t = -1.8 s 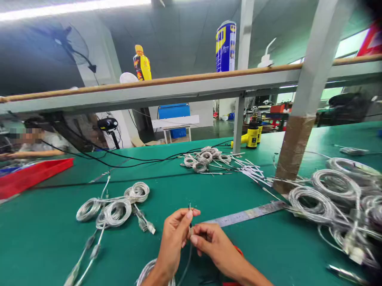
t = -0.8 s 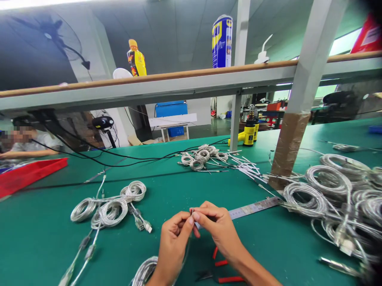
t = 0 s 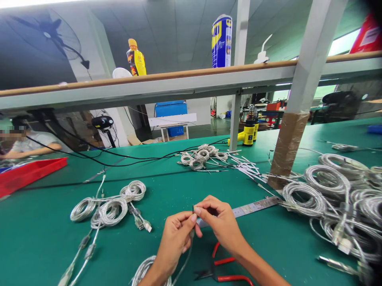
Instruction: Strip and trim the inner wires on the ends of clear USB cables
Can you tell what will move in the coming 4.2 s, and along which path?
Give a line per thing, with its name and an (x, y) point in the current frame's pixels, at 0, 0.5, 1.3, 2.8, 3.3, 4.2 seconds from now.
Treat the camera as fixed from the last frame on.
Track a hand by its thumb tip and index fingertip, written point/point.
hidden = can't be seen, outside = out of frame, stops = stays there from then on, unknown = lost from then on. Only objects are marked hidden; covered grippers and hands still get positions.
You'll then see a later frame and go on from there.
red-handled scissors: (222, 268) (222, 268) (222, 268) (220, 265) (220, 239) (220, 248)
left hand: (198, 213)/(203, 228) (198, 211)/(202, 216) (188, 205)/(191, 205) (190, 207)/(194, 211) (196, 213)/(200, 220) (199, 218)/(202, 225)
right hand: (196, 208)/(194, 213) (197, 205)/(197, 211) (186, 228)/(181, 236) (238, 271)/(224, 262) (203, 231)/(213, 232) (203, 234)/(223, 242)

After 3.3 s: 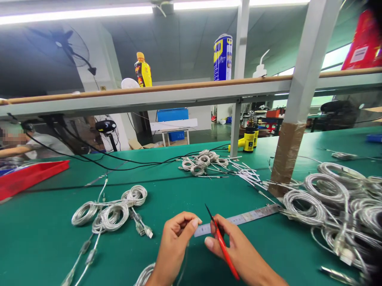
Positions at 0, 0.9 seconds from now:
red-handled scissors: (222, 245) (222, 254)
right hand: (205, 238)/(215, 239) (205, 240)/(225, 249)

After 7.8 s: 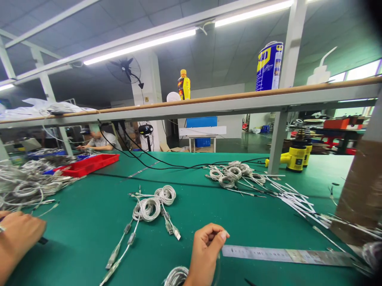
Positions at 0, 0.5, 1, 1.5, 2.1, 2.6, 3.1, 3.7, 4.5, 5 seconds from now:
steel ruler: (286, 256) (286, 256) (286, 256) (286, 256) (283, 255) (283, 250) (284, 248) (284, 248) (290, 261) (290, 261)
coiled clear USB cable: (178, 278) (177, 276) (224, 249) (224, 249) (196, 274) (192, 282) (190, 285) (190, 285) (195, 282) (204, 229)
left hand: (225, 229)/(229, 238) (225, 229)/(229, 239) (227, 232)/(225, 232) (232, 239)/(226, 242) (227, 230)/(229, 234) (222, 231)/(221, 241) (224, 235)/(223, 244) (223, 233)/(221, 243) (217, 222)/(215, 226) (203, 216)/(203, 210)

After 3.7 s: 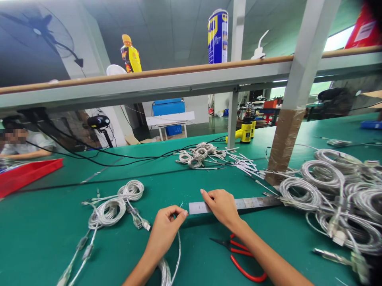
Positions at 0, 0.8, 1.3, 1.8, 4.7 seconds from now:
coiled clear USB cable: (156, 273) (164, 263) (173, 207) (144, 260) (88, 251)
coiled clear USB cable: (301, 194) (301, 194) hidden hidden (286, 113)
left hand: (188, 210)/(188, 220) (181, 202)/(181, 206) (166, 202)/(166, 195) (137, 205)/(138, 205) (253, 218)/(230, 180)
right hand: (202, 189)/(214, 206) (203, 201)/(204, 209) unknown

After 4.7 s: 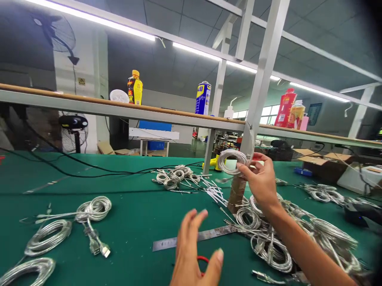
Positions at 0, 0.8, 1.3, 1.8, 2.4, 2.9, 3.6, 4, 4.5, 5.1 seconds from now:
red-handled scissors: (202, 263) (202, 263) (202, 263) (202, 263) (202, 263) (202, 263) (202, 263) (202, 263) (202, 263) (197, 273)
coiled clear USB cable: (233, 161) outside outside outside outside outside outside outside outside outside
right hand: (239, 164)/(251, 154) (148, 265)/(148, 266) (163, 248)/(162, 236) (160, 249)/(159, 271) (162, 245)/(157, 244) (147, 268)/(136, 278) (142, 282)/outside (161, 247)/(156, 250) (168, 233)/(167, 245) (202, 282)/(197, 271)

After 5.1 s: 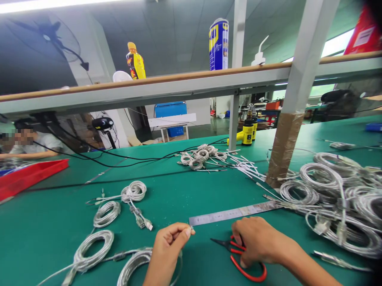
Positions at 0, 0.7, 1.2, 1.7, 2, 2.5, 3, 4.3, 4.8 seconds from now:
red-handled scissors: (242, 253) (208, 248) (208, 252) (208, 253) (209, 253) (207, 254) (215, 260) (225, 270) (225, 270)
left hand: (192, 226)/(195, 234) (191, 224)/(193, 232) (191, 227)/(193, 235) (190, 226)/(191, 235) (191, 228)/(192, 237) (191, 226)/(193, 235) (179, 216)/(182, 223) (194, 231)/(193, 243) (193, 234)/(193, 246)
right hand: (247, 259)/(240, 249) (197, 248)/(205, 249) (192, 257)/(212, 256) (192, 252)/(215, 257) (191, 252)/(214, 257) (191, 246)/(212, 258) outside/(219, 253) (200, 206)/(212, 224) (201, 205)/(211, 222)

